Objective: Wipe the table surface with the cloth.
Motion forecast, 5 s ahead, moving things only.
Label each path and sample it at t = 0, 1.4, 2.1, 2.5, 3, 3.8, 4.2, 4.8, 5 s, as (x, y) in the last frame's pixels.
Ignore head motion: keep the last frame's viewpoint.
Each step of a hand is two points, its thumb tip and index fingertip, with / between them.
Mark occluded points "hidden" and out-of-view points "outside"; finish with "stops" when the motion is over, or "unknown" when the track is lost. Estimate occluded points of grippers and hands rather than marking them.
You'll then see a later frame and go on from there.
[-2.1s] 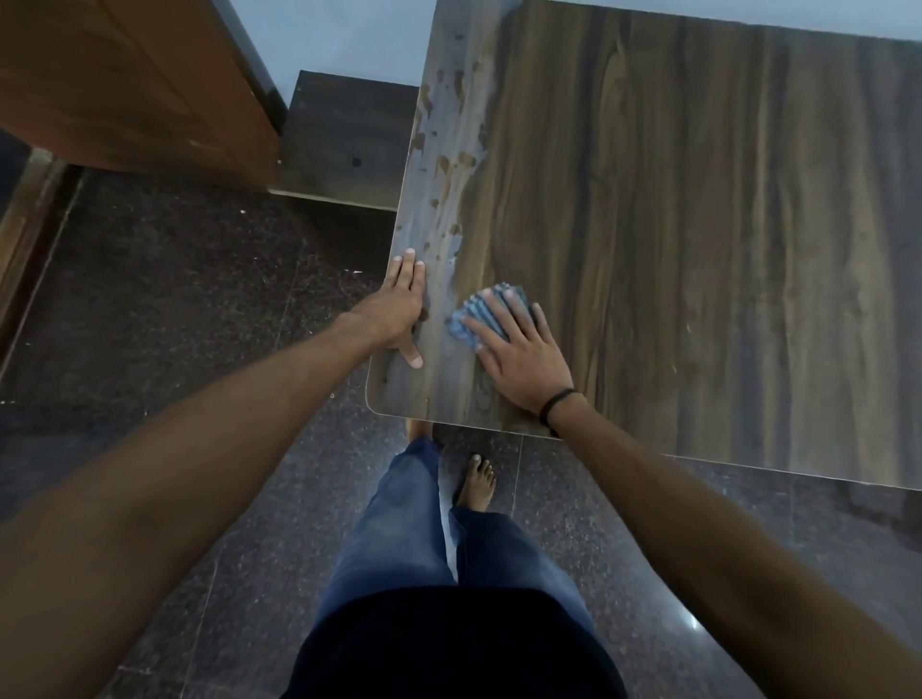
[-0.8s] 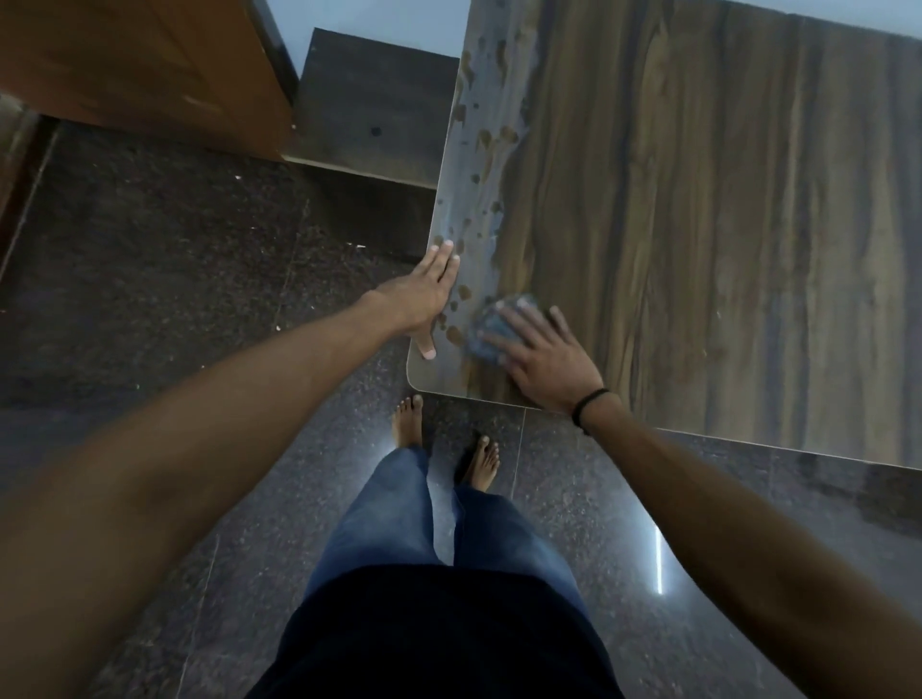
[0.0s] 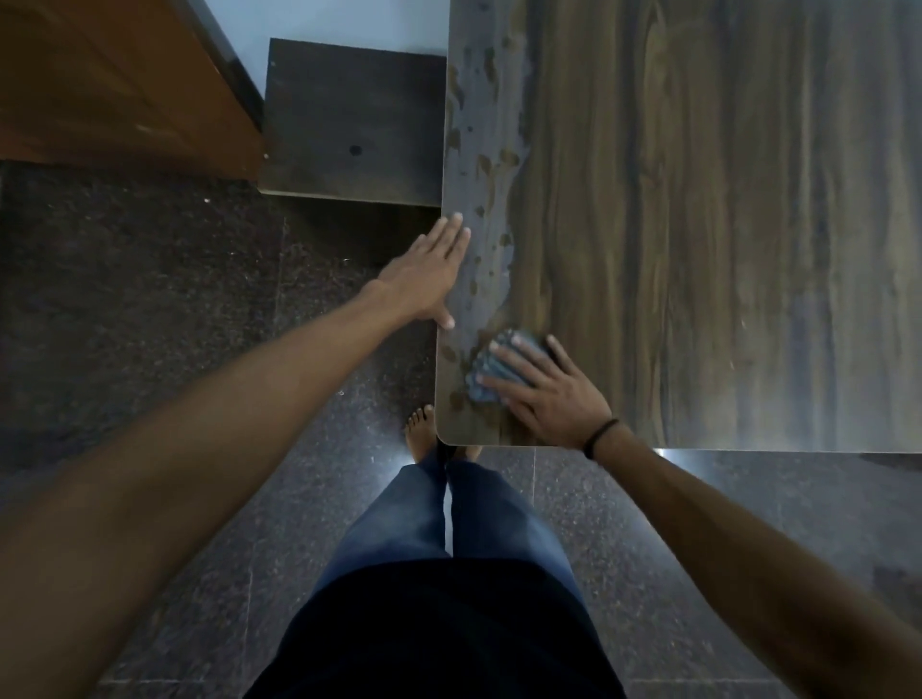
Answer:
blue checked cloth: (504, 366) (539, 307) (510, 264) (515, 298) (473, 396) (472, 374) (471, 369) (472, 396) (476, 394)
left hand: (452, 331)/(461, 225) (457, 379)/(456, 276) (491, 360)/(457, 264) (554, 304)/(540, 245) (504, 405)/(485, 358) (510, 372)/(472, 336) (506, 365)/(470, 329) (508, 390)/(465, 367) (514, 389)/(472, 362)
right hand: (510, 395)/(487, 365) (517, 334)/(520, 297) (485, 298)/(488, 256) (591, 261)/(596, 223) (571, 294)/(580, 245) (576, 329)/(572, 256) (571, 323)/(569, 259) stops

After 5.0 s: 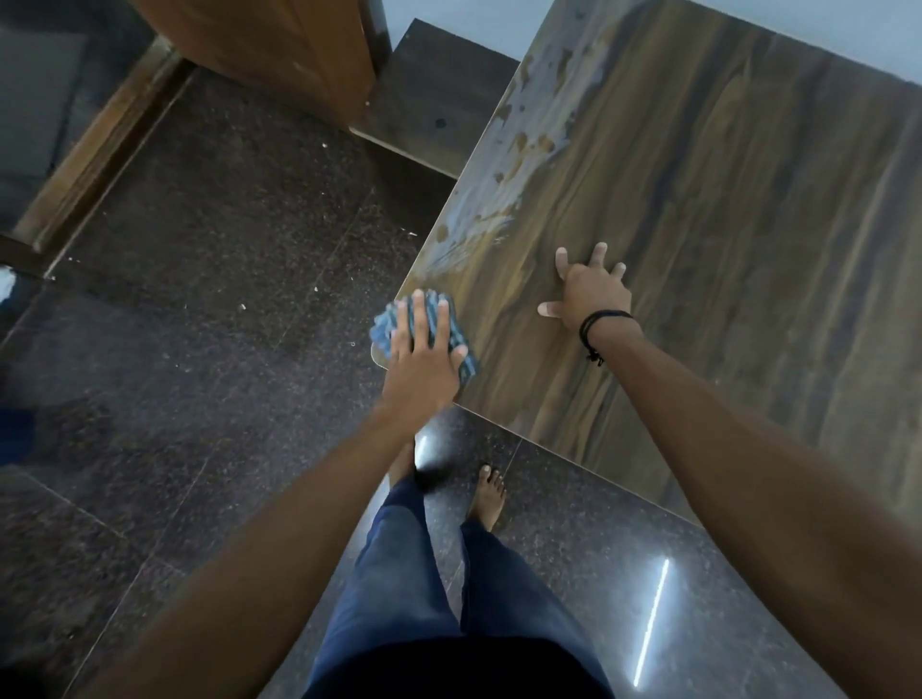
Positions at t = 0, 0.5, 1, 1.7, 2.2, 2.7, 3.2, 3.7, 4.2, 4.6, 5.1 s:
blue checked cloth: (422, 331) (436, 319) (420, 355) (410, 360) (413, 335) (413, 337) (425, 306) (448, 234) (468, 209) (494, 161) (495, 155)
left hand: (457, 341)/(433, 305) (471, 330)/(453, 286) (452, 366)/(432, 326) (441, 372)/(412, 336) (448, 340)/(418, 304) (451, 345)/(422, 305) (459, 313)/(438, 273) (482, 247)/(465, 204) (500, 228)/(485, 181) (527, 172)/(510, 128) (527, 164)/(507, 122)
right hand: (542, 307)/(564, 248) (540, 309)/(562, 248) (541, 310)/(563, 251) (541, 309)/(562, 249) (539, 311)/(561, 251) (540, 309)/(564, 250) (540, 307)/(561, 250) (541, 308)/(561, 249) (541, 311)/(562, 251) (544, 309)/(565, 248) (548, 269)/(569, 192)

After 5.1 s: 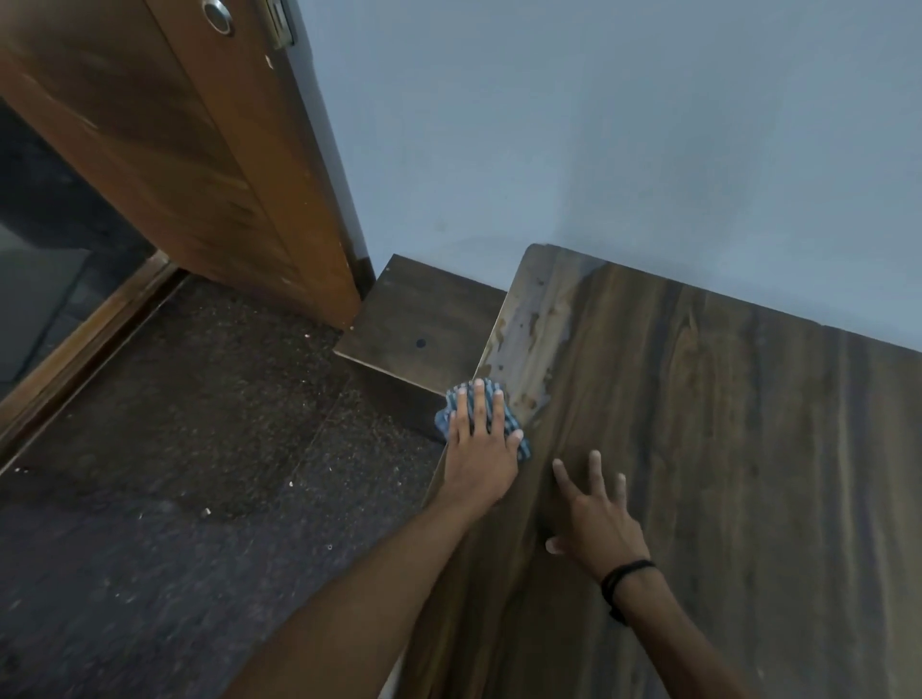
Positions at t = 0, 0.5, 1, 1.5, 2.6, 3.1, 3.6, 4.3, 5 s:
blue checked cloth: (481, 417) (486, 398) (499, 397) (506, 410) (522, 341) (544, 348) (548, 317) (585, 267) (548, 265)
left hand: (514, 426)/(490, 386) (517, 409)/(495, 370) (533, 407)/(508, 371) (539, 424)/(516, 385) (554, 348)/(532, 313) (574, 362)/(570, 325) (574, 334)/(571, 299) (611, 282)/(611, 254) (574, 278)/(565, 249)
right hand: (549, 538)/(559, 452) (547, 515)/(560, 434) (549, 516)/(561, 434) (583, 437)/(609, 367) (584, 439)/(610, 368) (592, 422)/(606, 355) (592, 397)/(603, 334) stops

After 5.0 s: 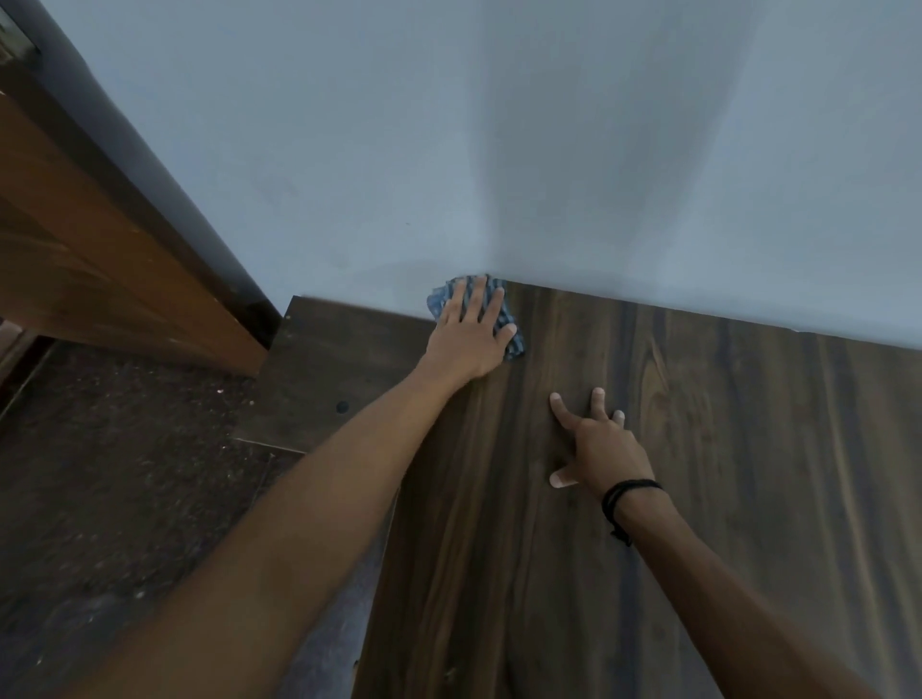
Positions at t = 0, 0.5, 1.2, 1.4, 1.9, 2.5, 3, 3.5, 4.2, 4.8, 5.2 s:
blue checked cloth: (475, 310) (469, 312) (469, 352) (477, 292) (542, 306) (520, 351) (474, 698) outside outside (492, 625) (537, 426)
left hand: (510, 324)/(493, 285) (507, 326)/(488, 287) (509, 364)/(487, 318) (514, 303)/(495, 267) (576, 322)/(566, 286) (559, 370)/(544, 326) outside/(498, 665) outside/(483, 670) outside (537, 659)/(528, 584) (575, 448)/(566, 400)
right hand: (557, 480)/(554, 389) (557, 479)/(553, 389) (558, 480)/(555, 389) (557, 483)/(553, 391) (604, 462)/(631, 384) (616, 466)/(639, 394) (612, 507)/(623, 434) (589, 673)/(608, 560) outside/(593, 635) outside/(594, 600) (626, 531)/(632, 426)

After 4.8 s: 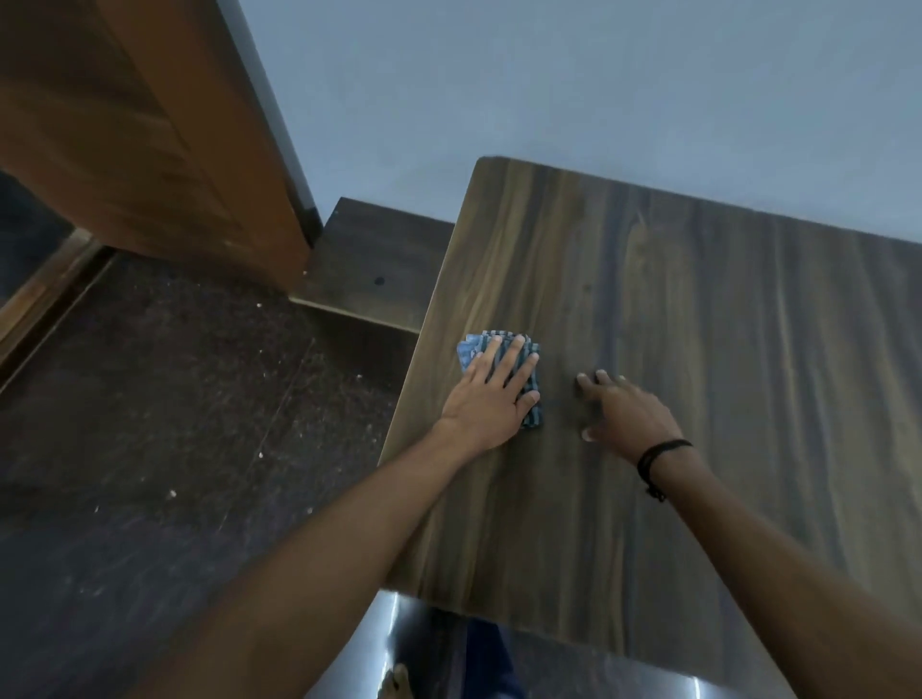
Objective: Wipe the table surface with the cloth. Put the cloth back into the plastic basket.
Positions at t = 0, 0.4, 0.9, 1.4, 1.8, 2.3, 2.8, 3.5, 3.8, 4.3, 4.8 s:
blue checked cloth: (501, 372) (543, 260) (565, 183) (503, 174) (523, 212) (503, 412) (451, 568) (427, 424) (438, 353) (450, 460) (480, 467)
left hand: (534, 389)/(529, 347) (571, 272)/(566, 243) (593, 191)/(583, 170) (536, 174)/(517, 164) (550, 224)/(541, 200) (536, 437)/(525, 391) (492, 595)/(468, 532) (469, 427)/(438, 391) (481, 356)/(452, 327) (462, 453)/(447, 419) (440, 463)/(427, 382)
right hand: (584, 435)/(579, 370) (607, 335)/(617, 266) (607, 338)/(615, 268) (607, 336)/(615, 267) (608, 340)/(616, 271) (607, 386)/(612, 345) (568, 549)/(566, 491) (623, 517)/(621, 432) (628, 511)/(620, 427) (503, 507)/(511, 474) (508, 478)/(504, 461)

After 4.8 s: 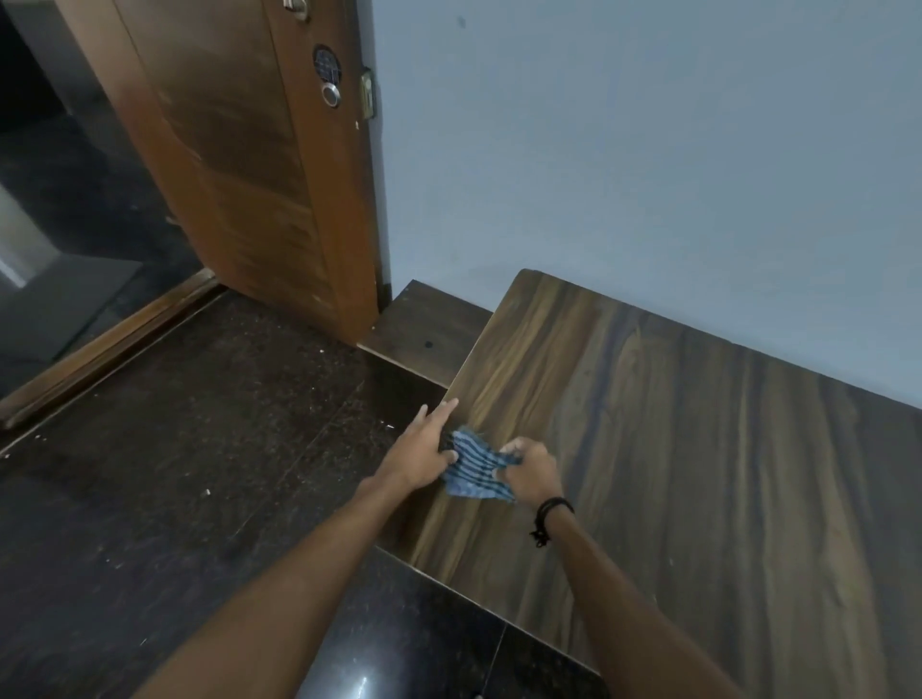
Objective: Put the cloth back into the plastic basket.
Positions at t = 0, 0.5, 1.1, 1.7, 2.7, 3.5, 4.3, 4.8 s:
blue checked cloth: (480, 466) (655, 411) outside outside hidden outside outside outside
left hand: (453, 454)/(455, 398) (638, 403)/(637, 387) outside unknown
right hand: (498, 477)/(498, 464) (695, 391)/(692, 384) outside unknown

